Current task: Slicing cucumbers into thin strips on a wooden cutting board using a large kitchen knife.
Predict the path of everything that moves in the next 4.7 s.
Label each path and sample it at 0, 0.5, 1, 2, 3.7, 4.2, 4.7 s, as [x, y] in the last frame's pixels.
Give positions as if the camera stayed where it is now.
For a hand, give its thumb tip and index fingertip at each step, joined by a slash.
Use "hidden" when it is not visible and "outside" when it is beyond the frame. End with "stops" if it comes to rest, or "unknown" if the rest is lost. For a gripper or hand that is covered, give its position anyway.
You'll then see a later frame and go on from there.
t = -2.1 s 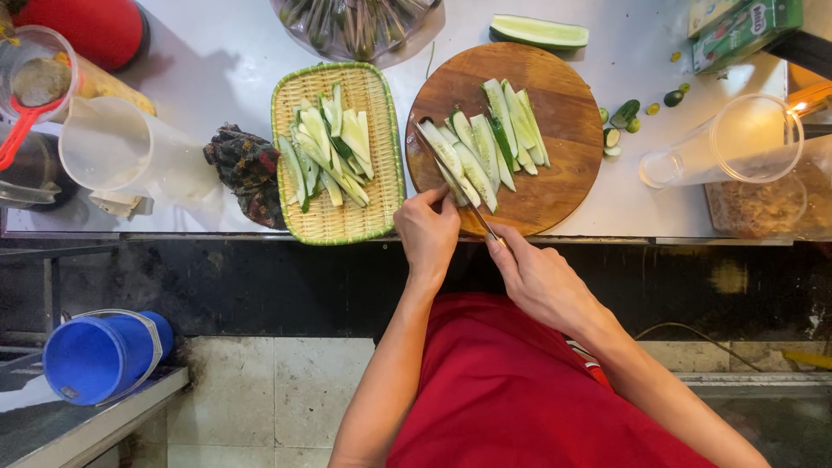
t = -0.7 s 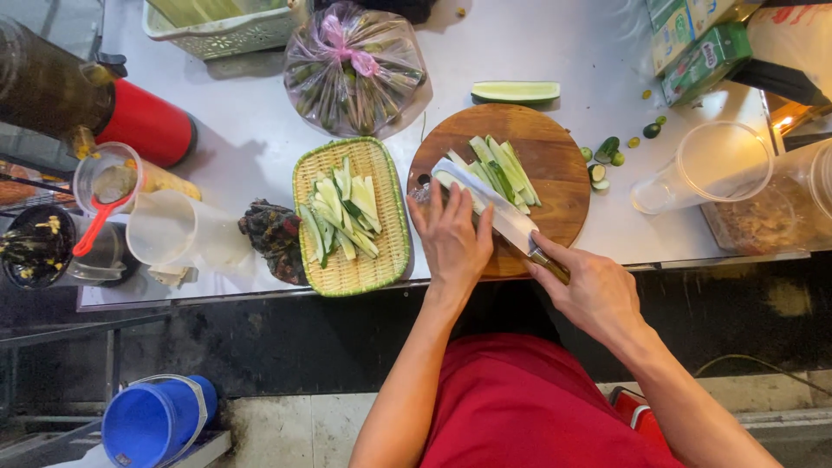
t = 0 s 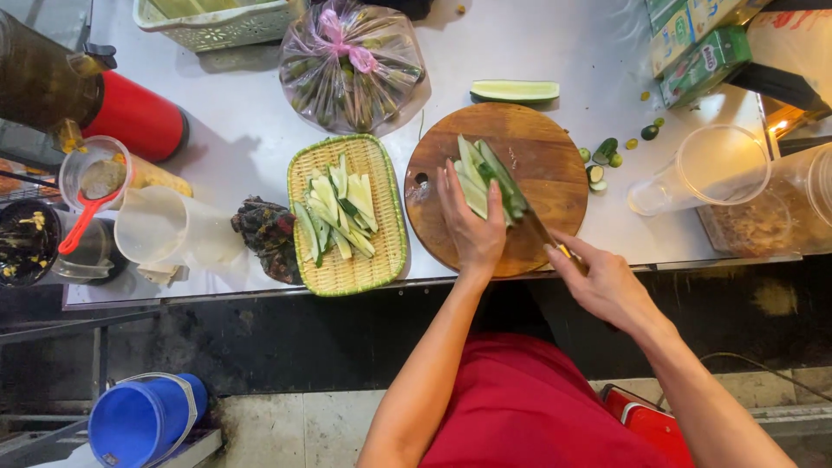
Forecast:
large kitchen knife with wooden handle: [534, 224] [513, 254] [468, 248] [493, 212] [510, 190] stops
bunch of cucumber strips: [486, 182] [466, 182] [412, 175] [331, 198] [311, 203] stops
cucumber half: [515, 91] [515, 91] [515, 91] [515, 91] [492, 84] [445, 75] [370, 190]
left hand: [491, 187]/[444, 162] [491, 199]/[464, 164] [433, 198]/[404, 162] [396, 199]/[358, 173] [491, 85]/[494, 60] [445, 99]/[465, 62] [393, 197]/[370, 160]
right hand: [551, 254]/[551, 233] [530, 276]/[510, 260] [479, 264]/[455, 253] [502, 238]/[486, 220] unknown

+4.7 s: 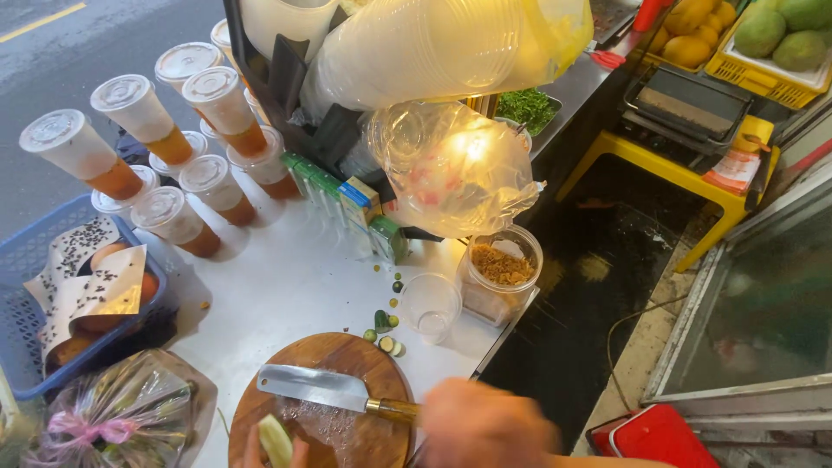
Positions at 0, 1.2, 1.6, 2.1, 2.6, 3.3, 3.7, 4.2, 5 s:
large kitchen knife with wooden handle: [348, 395] [337, 421] [360, 427] [344, 419] [349, 421] [350, 425] [353, 419] [342, 423] [354, 420]
cucumber half: [277, 445] [334, 422] [339, 421] [339, 421] [340, 420] [337, 421] [340, 418] [340, 419] [335, 423]
left hand: [297, 436]/[255, 422] [342, 427]/[320, 407] [345, 427]/[325, 404] [348, 428]/[328, 406] [349, 431]/[332, 407] [346, 434]/[327, 408] [348, 432]/[331, 410] [348, 434]/[330, 409] [341, 432]/[324, 418]
right hand: outside/[388, 461] [377, 443]/[375, 423] [403, 454]/[400, 430] [385, 441]/[382, 420] [386, 442]/[382, 422] [394, 446]/[391, 426] [388, 431]/[383, 414] [382, 441]/[379, 422] [387, 434]/[387, 415]

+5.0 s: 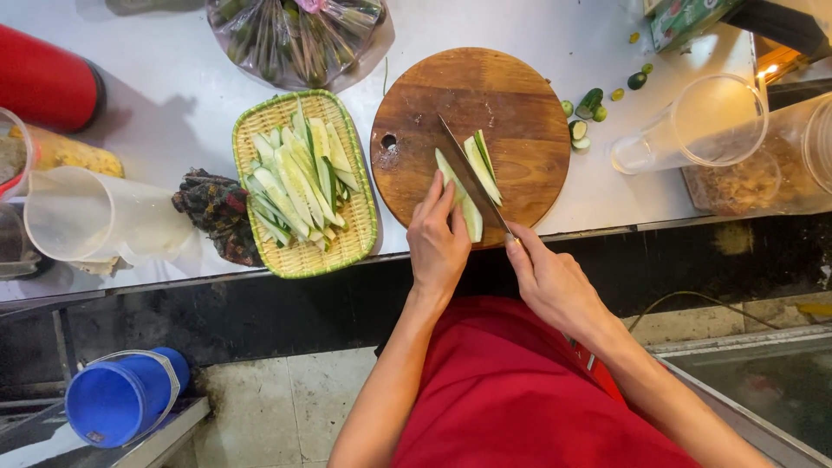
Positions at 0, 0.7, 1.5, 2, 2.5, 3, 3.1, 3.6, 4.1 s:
right hand: [512, 246]/[511, 224] [510, 249]/[508, 224] [500, 242]/[494, 221] [508, 255]/[504, 233] [501, 253]/[497, 234] [510, 261]/[505, 240] [509, 256]/[506, 235] [504, 265]/[500, 240] [509, 255]/[506, 234]

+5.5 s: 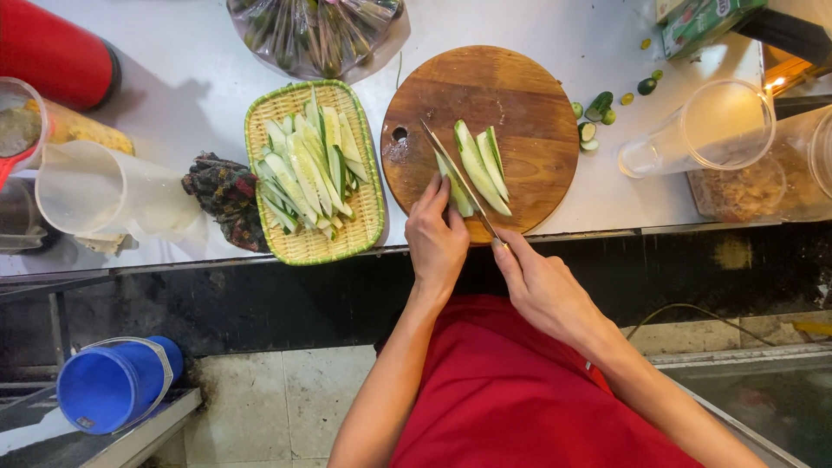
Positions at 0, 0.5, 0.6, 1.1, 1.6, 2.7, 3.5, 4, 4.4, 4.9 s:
large kitchen knife with wooden handle: [474, 204] [471, 205] [467, 195] [474, 205] [479, 221] [471, 211] [492, 197] [499, 209] [529, 204] [524, 239]
cucumber half: [460, 181] [463, 181] [465, 181] [460, 182] [461, 182] [461, 179] [479, 169] [480, 164] [490, 168] [483, 150]
left hand: [451, 205]/[445, 175] [453, 205]/[448, 177] [453, 206]/[447, 179] [450, 201]/[443, 176] [449, 203]/[443, 176] [450, 200]/[445, 178] [471, 201]/[467, 179] [475, 184]/[458, 160] [464, 165]/[437, 127] [510, 162]/[488, 120]
right hand: [500, 250]/[498, 229] [495, 248]/[490, 227] [488, 237]/[484, 210] [499, 253]/[496, 231] [504, 267]/[500, 244] [495, 256]/[491, 235] [518, 247]/[515, 224] [514, 255]/[515, 218] [551, 250]/[538, 224] [547, 265]/[523, 243]

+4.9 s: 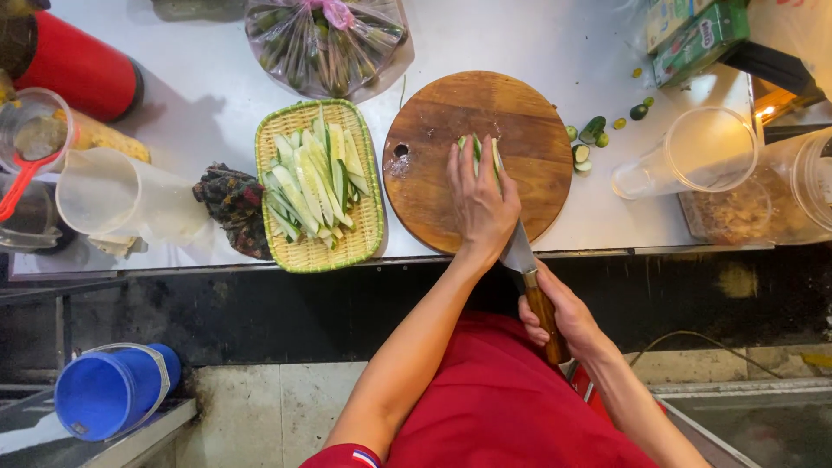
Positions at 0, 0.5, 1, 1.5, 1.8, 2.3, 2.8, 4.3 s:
large kitchen knife with wooden handle: [517, 250] [420, 229] [454, 140] [464, 138] [475, 141] stops
yellow woven basket with green rim: [318, 186] [318, 186] [318, 186] [318, 186] [306, 180] [329, 194] [418, 213] outside
bunch of cucumber strips: [312, 182] [312, 182] [312, 182] [312, 182] [292, 178] [314, 190] [416, 201] outside
cucumber half: [478, 164] [337, 155] [287, 152] [284, 163] [276, 185] [294, 197] [439, 217] outside
left hand: [504, 176]/[483, 136] [369, 158]/[346, 125] [311, 163]/[280, 120] [269, 173]/[247, 131] [210, 260]/[217, 240] [250, 282]/[258, 264] [367, 247]/[356, 220] outside
right hand: [539, 274]/[517, 253] [434, 243]/[411, 227] [464, 185]/[451, 154] [457, 193]/[463, 151] [363, 255]/[368, 218] [368, 243]/[367, 216] [553, 310]/[530, 242] outside

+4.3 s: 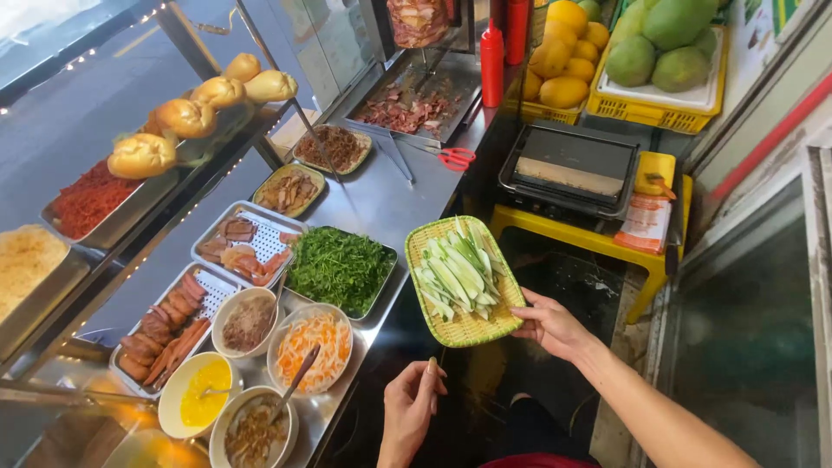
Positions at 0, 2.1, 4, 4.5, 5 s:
yellow woven basket with green rim: [464, 281] hidden [395, 151] stops
bunch of cucumber strips: [458, 273] hidden [391, 148] stops
cucumber half: [460, 270] hidden [392, 147] [392, 147] hidden
long dark carving knife: [675, 227] [675, 227] [675, 227] [675, 227] [597, 221]
left hand: [435, 366]/[444, 374] outside unknown
right hand: [517, 306]/[504, 286] [349, 382]/[321, 384] [515, 157]/[501, 157] [545, 105]/[537, 102] [605, 204]/[605, 208]

